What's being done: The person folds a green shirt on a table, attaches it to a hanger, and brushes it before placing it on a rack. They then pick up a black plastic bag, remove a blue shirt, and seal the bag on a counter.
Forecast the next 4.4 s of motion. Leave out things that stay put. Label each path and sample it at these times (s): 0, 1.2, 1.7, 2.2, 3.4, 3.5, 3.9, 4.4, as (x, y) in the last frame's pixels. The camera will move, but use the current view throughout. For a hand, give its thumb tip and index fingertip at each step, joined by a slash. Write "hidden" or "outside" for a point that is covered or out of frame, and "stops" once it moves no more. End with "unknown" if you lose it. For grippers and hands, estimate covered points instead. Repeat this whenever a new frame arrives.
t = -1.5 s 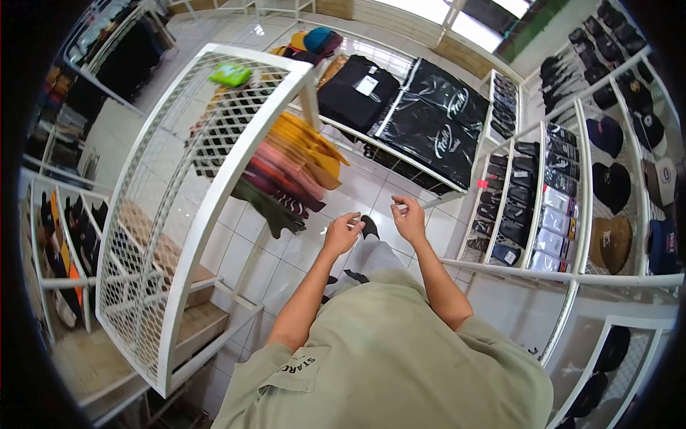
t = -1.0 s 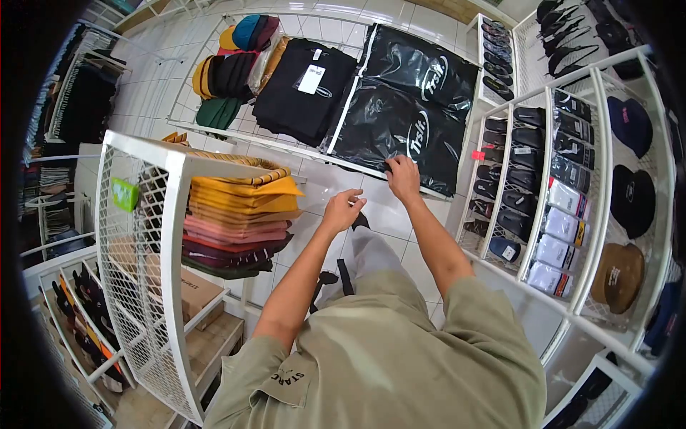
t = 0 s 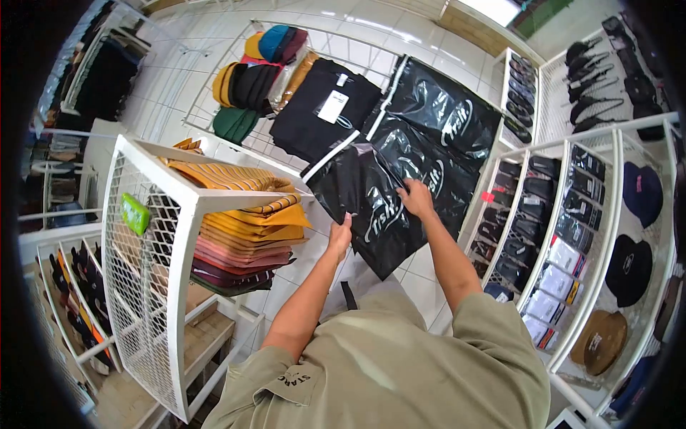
black plastic bag with white logo: (370, 204) (135, 353) (148, 384) (146, 401) (143, 385) (143, 386) (143, 380) (144, 379)
left hand: (348, 212)/(347, 216) (120, 362)/(121, 348) (191, 386)/(163, 381) (165, 397)/(160, 396) (159, 393)/(155, 393) stops
right hand: (398, 190)/(406, 180) (121, 314)/(124, 292) (173, 345)/(161, 333) (173, 376)/(162, 367) (146, 337)/(148, 329) (137, 337)/(139, 328) (147, 323)/(143, 314) (151, 334)/(148, 321)

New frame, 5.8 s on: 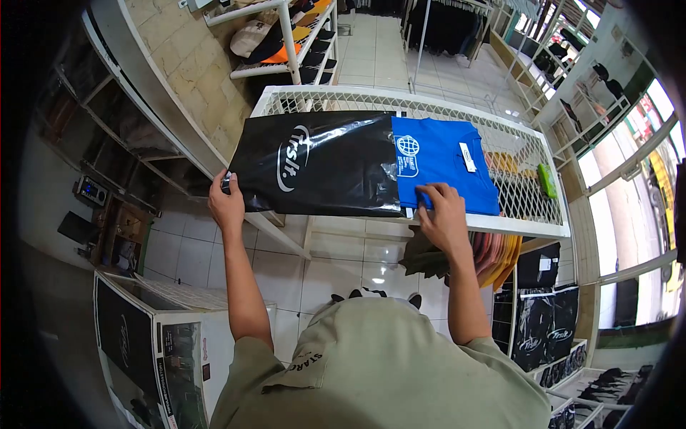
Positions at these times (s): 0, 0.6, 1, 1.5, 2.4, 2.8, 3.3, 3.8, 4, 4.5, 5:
black plastic bag with white logo: (316, 163) (332, 155) (351, 170) (309, 170) (294, 197) (273, 207) (347, 190) (366, 202) (370, 206) (348, 223) (277, 236)
folded blue T-shirt: (439, 165) (447, 164) (475, 177) (463, 173) stops
left hand: (232, 174)/(224, 168) (256, 162)/(250, 154) (265, 168)/(258, 155) (222, 189)/(214, 181) (268, 267)/(259, 252) (302, 271)/(283, 252) (292, 265)/(294, 257) (314, 274)/(312, 260) (315, 249)/(312, 237) (298, 226)/(302, 222) (229, 242)/(234, 237)
right hand: (417, 203)/(423, 187) (434, 207)/(435, 200) (506, 195)/(508, 187) (341, 241)/(348, 210) (348, 163)/(350, 172) (294, 205)/(315, 173) (411, 208)/(416, 195) (441, 208)/(448, 192) (437, 222)/(447, 196) (401, 236)/(415, 209) (329, 216)/(334, 211)

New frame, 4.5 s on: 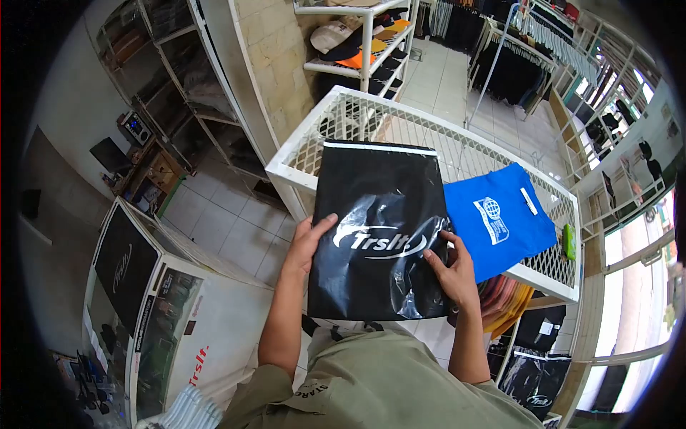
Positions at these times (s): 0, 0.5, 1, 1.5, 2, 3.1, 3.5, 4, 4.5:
black plastic bag with white logo: (379, 227) (311, 220) (168, 240) (114, 256) (129, 264) stops
left hand: (334, 215)/(338, 214) (265, 209)/(270, 207) (135, 250)/(128, 230) (97, 275)/(97, 272) (107, 284)/(102, 287) (131, 311)/(123, 302) (130, 320)/(120, 314) (143, 299)/(124, 291) (266, 244)/(254, 216)
right hand: (425, 253)/(443, 233) (365, 215)/(370, 214) (184, 178)/(183, 175) (113, 205)/(116, 206) (130, 217)/(134, 213) (136, 299)/(129, 279) (145, 265)/(141, 247) (159, 262)/(154, 237) (298, 228)/(310, 206)

